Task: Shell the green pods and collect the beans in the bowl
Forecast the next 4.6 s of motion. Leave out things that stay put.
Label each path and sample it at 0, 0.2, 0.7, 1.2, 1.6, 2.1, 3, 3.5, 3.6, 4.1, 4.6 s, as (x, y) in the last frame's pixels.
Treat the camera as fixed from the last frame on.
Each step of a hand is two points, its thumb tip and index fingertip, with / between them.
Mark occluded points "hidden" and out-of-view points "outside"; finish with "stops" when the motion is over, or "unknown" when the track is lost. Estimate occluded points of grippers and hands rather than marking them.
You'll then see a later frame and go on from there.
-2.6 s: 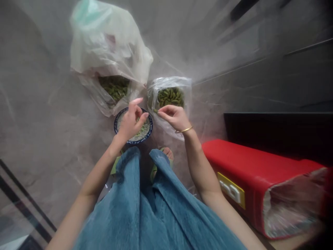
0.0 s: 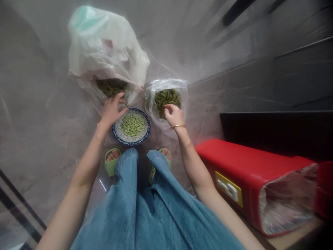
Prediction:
small clear plastic bag of green pods: (167, 104) (167, 104) (167, 104) (167, 104) (175, 114) (173, 112) (170, 108) stops
green bean pod: hidden hidden hidden hidden hidden hidden (172, 105) (147, 127) (145, 129) (141, 125) (140, 125)
left hand: (129, 109)/(125, 94) (122, 106)/(127, 93) (119, 100)/(121, 90) (163, 94)/(163, 77) (171, 97)/(173, 85) (158, 111)/(172, 103) (143, 115)/(149, 111) (143, 128)/(147, 114) (140, 131)/(144, 118) (138, 125)/(140, 118) (138, 121)/(137, 115)
right hand: (166, 109)/(163, 108) (166, 108)/(163, 106) (165, 102)/(163, 96) (162, 110)/(161, 104) (180, 112)/(179, 101) unknown

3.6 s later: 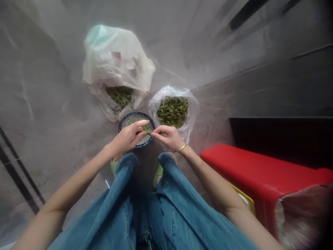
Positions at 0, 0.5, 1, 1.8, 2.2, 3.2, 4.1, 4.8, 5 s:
green bean pod: hidden hidden hidden hidden hidden (152, 123) (148, 125) (141, 129) (143, 130)
left hand: (144, 134)/(148, 122) (142, 129)/(145, 121) (142, 125)/(141, 119) unknown
right hand: (151, 134)/(152, 137) (146, 130)/(148, 135) (147, 131)/(146, 131) (174, 117)/(172, 113) (165, 109)/(165, 107) (154, 125)/(154, 128) (149, 125)/(154, 133) (141, 131)/(143, 134) (144, 134)/(140, 131)

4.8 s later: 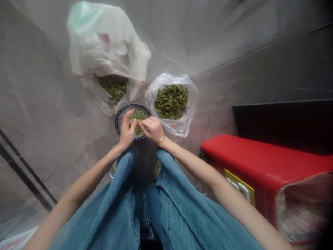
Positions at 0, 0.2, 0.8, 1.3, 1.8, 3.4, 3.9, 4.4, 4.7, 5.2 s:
green bean pod: (137, 122) (139, 123) (139, 121) (139, 119) (143, 124) (139, 125) (138, 123) (139, 121) (140, 121) (145, 117)
left hand: (136, 120)/(134, 111) (137, 125)/(134, 114) (144, 131)/(150, 124) (138, 120)/(138, 107) (142, 128)/(144, 115) (139, 129)/(142, 120) (137, 128)/(138, 117) (138, 123)/(135, 112) (138, 125)/(138, 118) (131, 118)/(131, 108)
right hand: (138, 124)/(141, 127) (140, 126)/(137, 124) (145, 122)/(144, 126) (145, 120)/(141, 121) (143, 123)/(141, 123) (136, 127)/(139, 123) (138, 126)/(141, 119) (140, 126)/(139, 119) (141, 126)/(139, 119) (148, 114)/(145, 112)

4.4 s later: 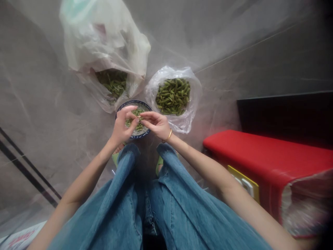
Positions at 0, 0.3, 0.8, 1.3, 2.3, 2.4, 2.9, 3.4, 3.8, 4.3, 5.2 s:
green bean pod: (139, 117) (140, 118) (145, 113) (136, 116) (142, 119) (142, 120) (142, 119) (142, 118) (141, 116) (141, 115) (142, 119)
left hand: (138, 120)/(136, 109) (139, 122)/(139, 115) (131, 114)/(131, 104) (133, 113)/(134, 105) (141, 124)/(141, 110) (141, 125)/(141, 111) (143, 122)/(133, 104) (144, 119)/(135, 105) (142, 117)/(138, 107) (142, 117)/(137, 112) (144, 123)/(141, 107)
right hand: (141, 122)/(139, 116) (141, 123)/(140, 115) (149, 110)/(146, 108) (138, 119)/(136, 123) (141, 116)/(147, 129) (141, 117)/(148, 129) (145, 113)/(144, 122) (146, 114)/(146, 125) (144, 113)/(147, 125) (144, 111)/(144, 125) (142, 109)/(150, 123)

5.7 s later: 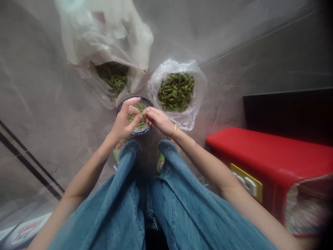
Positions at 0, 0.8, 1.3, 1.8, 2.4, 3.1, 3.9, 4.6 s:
green bean pod: (144, 114) (142, 114) (146, 126) (160, 133) (146, 116) (143, 116) (145, 113) hidden
left hand: (144, 118)/(140, 101) (143, 115)/(143, 118) (150, 133)/(148, 138) (137, 118)/(134, 126) (140, 112)/(143, 96) (142, 112)/(144, 110) (128, 108)/(135, 105) (118, 97)/(113, 92)
right hand: (144, 108)/(146, 119) (143, 110)/(148, 123) (145, 123)/(152, 134) (156, 128)/(166, 136) (148, 112)/(151, 122) (140, 113)/(144, 121) (148, 109)/(146, 113) (151, 86)/(151, 92)

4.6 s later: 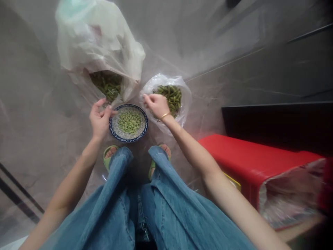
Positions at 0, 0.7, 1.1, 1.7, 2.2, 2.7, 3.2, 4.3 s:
green bean pod: hidden (162, 102) (143, 124) (138, 125) (137, 130) (138, 125) (137, 127) (134, 126)
left hand: (111, 105)/(106, 99) (132, 121)/(132, 108) (139, 127)/(145, 119) (136, 124)/(138, 121) (134, 127)/(137, 127) (138, 128)/(138, 116) (138, 126)/(137, 116) (131, 129)/(134, 120)
right hand: (143, 96)/(143, 101) (158, 100)/(162, 101) (144, 115)/(145, 127) (141, 123)/(141, 130) (136, 131)/(137, 134) (137, 119)/(141, 131) (136, 121)/(139, 131) (133, 131)/(134, 125)

